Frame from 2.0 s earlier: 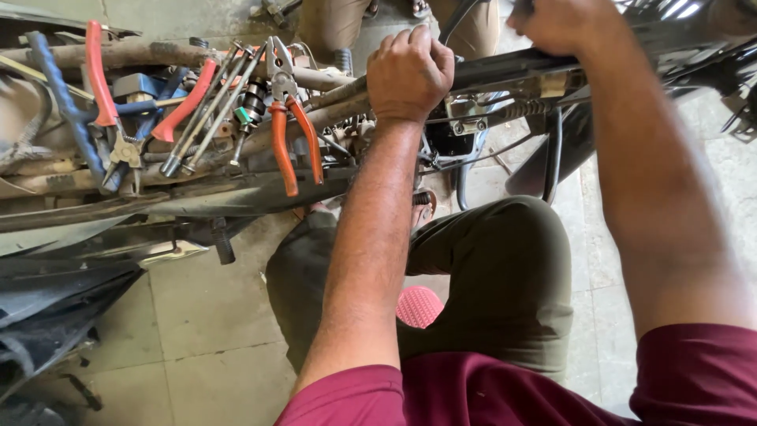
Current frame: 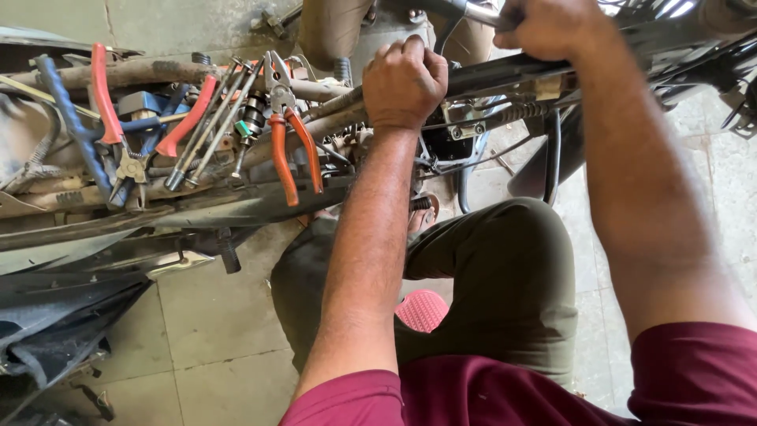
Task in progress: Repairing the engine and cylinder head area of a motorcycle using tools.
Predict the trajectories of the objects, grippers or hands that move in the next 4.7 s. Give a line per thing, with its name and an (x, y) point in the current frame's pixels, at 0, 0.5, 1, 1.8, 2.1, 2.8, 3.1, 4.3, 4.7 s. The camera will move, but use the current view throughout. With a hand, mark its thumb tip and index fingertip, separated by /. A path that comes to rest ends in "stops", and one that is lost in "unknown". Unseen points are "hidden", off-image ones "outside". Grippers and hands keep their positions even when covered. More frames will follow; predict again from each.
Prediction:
ratchet wrench with dark grey grip: (479, 14) hidden hidden (474, 19) (474, 16) (475, 7) (476, 4) outside outside
left hand: (424, 48)/(419, 50) (421, 50)/(416, 54) (421, 51)/(416, 42) (421, 49)/(415, 55) (416, 48)/(411, 58) (414, 53)/(410, 64) (417, 48)/(414, 61) (510, 67)/(521, 68) (504, 69)/(513, 66)
right hand: (498, 31)/(509, 21) (510, 11)/(522, 8) (501, 17)/(516, 13) (499, 42)/(494, 41) (522, 10)/(531, 20) (514, 3)/(527, 14) (511, 37)/(508, 24) (504, 26)/(511, 7) (507, 25)/(522, 10)

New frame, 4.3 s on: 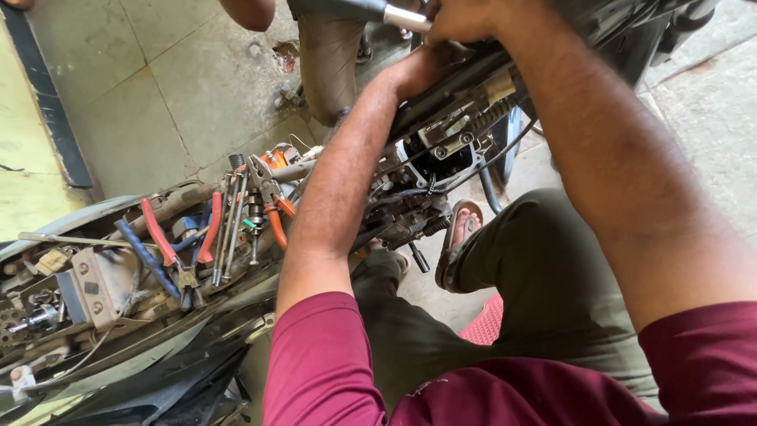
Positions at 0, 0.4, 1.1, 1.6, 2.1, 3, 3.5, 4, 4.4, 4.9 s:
ratchet wrench with dark grey grip: (401, 18) (408, 7) hidden hidden hidden (392, 46) (387, 41) (390, 36) hidden hidden
left hand: (463, 66)/(476, 63) (460, 70)/(470, 64) (458, 72)/(470, 60) (460, 73)/(471, 57) (458, 75)/(469, 55) (454, 79)/(459, 67) (443, 70)/(453, 73) (444, 78)/(450, 72) (454, 64)/(469, 72) (452, 61)/(463, 78)
right hand: (428, 40)/(435, 19) (428, 40)/(443, 19) (434, 33)/(455, 29) (433, 34)/(446, 26) (438, 19)/(457, 10) (424, 57)/(428, 39) (421, 50)/(425, 36) (428, 53)/(429, 36) (441, 33)/(454, 36) (429, 38)/(432, 25)

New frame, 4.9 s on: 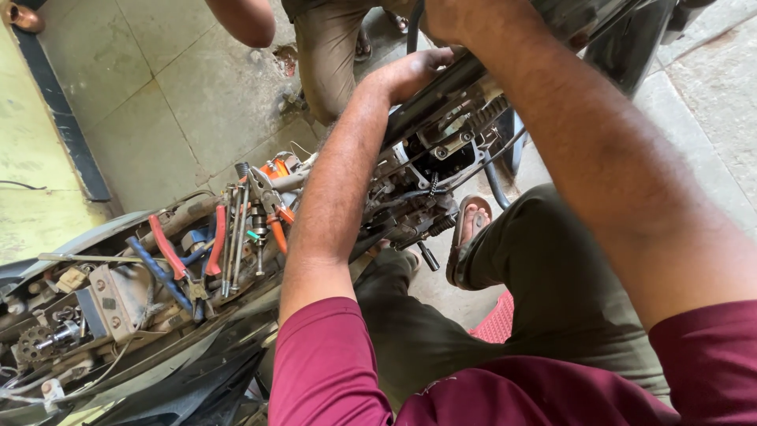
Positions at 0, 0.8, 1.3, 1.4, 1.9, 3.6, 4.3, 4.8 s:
ratchet wrench with dark grey grip: hidden (379, 61) (377, 18) (374, 66) (370, 42) (378, 65) (407, 8) (400, 9)
left hand: (449, 56)/(462, 72) (446, 89)/(455, 72) (445, 89)/(455, 78) (443, 89)/(453, 73) (446, 94)/(455, 77) (406, 99)/(440, 84) (411, 98)/(439, 86) (411, 91)/(445, 81)
right hand: (423, 35)/(426, 21) (420, 61)/(413, 44) (417, 52)/(406, 29) (417, 66)/(409, 42) (419, 60)/(418, 43) (420, 84)/(411, 62) (423, 38)/(426, 21) (434, 49)/(443, 37)

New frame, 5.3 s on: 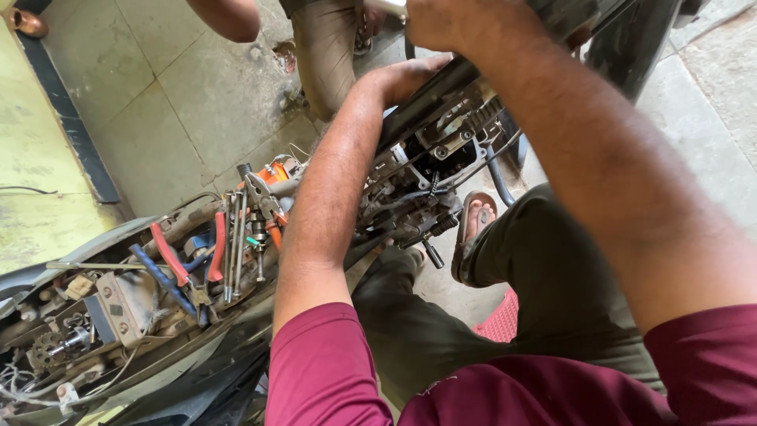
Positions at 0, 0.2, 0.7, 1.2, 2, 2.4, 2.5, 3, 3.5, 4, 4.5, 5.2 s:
ratchet wrench with dark grey grip: (384, 7) hidden hidden hidden (374, 68) (370, 63) (368, 60) (349, 46) (347, 15) (360, 12) (357, 9) (355, 44)
left hand: (409, 93)/(442, 78) (402, 92)/(441, 73) (434, 56)/(452, 65) (404, 89)/(436, 68) (402, 87)/(434, 63) (415, 86)/(436, 64) (412, 73)/(440, 61) (412, 74)/(437, 55) (400, 109)/(415, 88) (417, 110)/(426, 89) (436, 111)/(445, 90) (428, 104)/(439, 103)
right hand: (419, 38)/(424, 23) (415, 54)/(412, 36) (414, 57)/(409, 41) (451, 27)/(443, 7) (417, 62)/(409, 40) (417, 52)/(404, 31) (418, 66)/(400, 47) (390, 55)/(370, 37) (376, 39)/(372, 12) (383, 37)/(375, 4) (376, 38)/(365, 6) (407, 34)/(410, 28)

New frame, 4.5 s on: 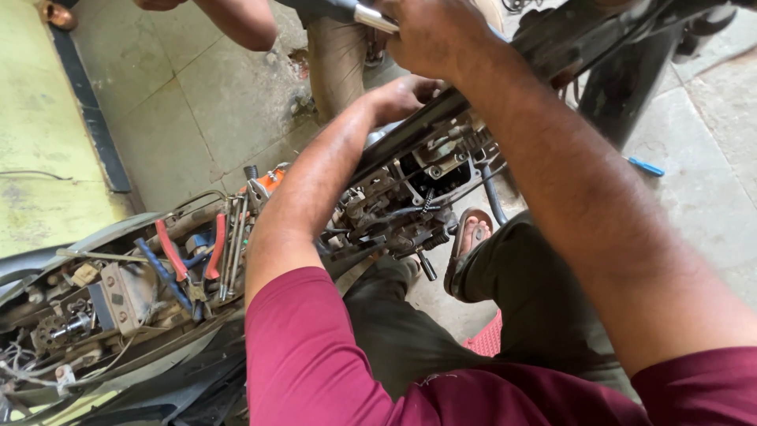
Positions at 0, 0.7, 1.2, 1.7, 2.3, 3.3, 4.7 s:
ratchet wrench with dark grey grip: (371, 18) (367, 51) (365, 70) (408, 32) (377, 50) (432, 16) (375, 48)
left hand: (442, 121)/(452, 101) (434, 113)/(445, 113) (439, 108)/(448, 105) (446, 119)/(454, 119) (443, 122)/(452, 118) (452, 124)/(463, 127) (440, 114)/(452, 118)
right hand: (388, 45)/(379, 15) (418, 44)/(421, 40) (401, 87)/(394, 69) (418, 62)/(428, 46) (408, 80)/(412, 57) (431, 64)/(454, 49) (407, 77)/(406, 51)

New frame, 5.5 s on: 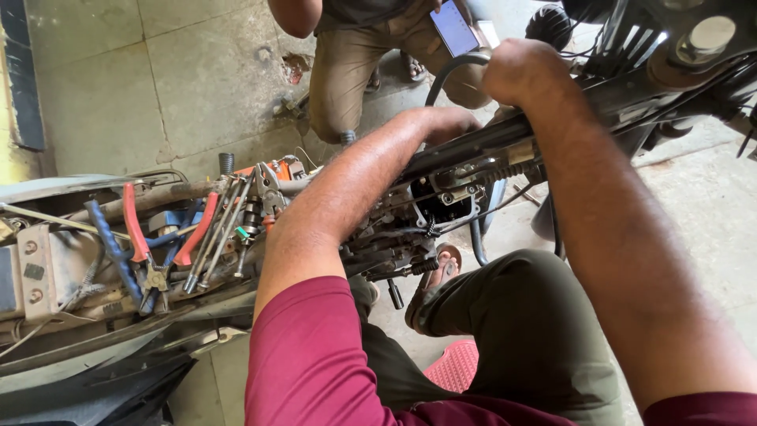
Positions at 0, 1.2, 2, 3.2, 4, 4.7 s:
ratchet wrench with dark grey grip: hidden (479, 33) (438, 65) hidden (415, 87) (446, 32)
left hand: (480, 141)/(485, 146) (475, 148)/(482, 148) (473, 145)/(478, 147) (475, 134)/(476, 143) (470, 126)/(477, 129) (470, 133)/(474, 134)
right hand: (476, 82)/(493, 74) (474, 80)/(491, 68) (459, 97)/(467, 81) (479, 67)/(494, 50) (448, 100)/(445, 76) (467, 68)/(477, 57)

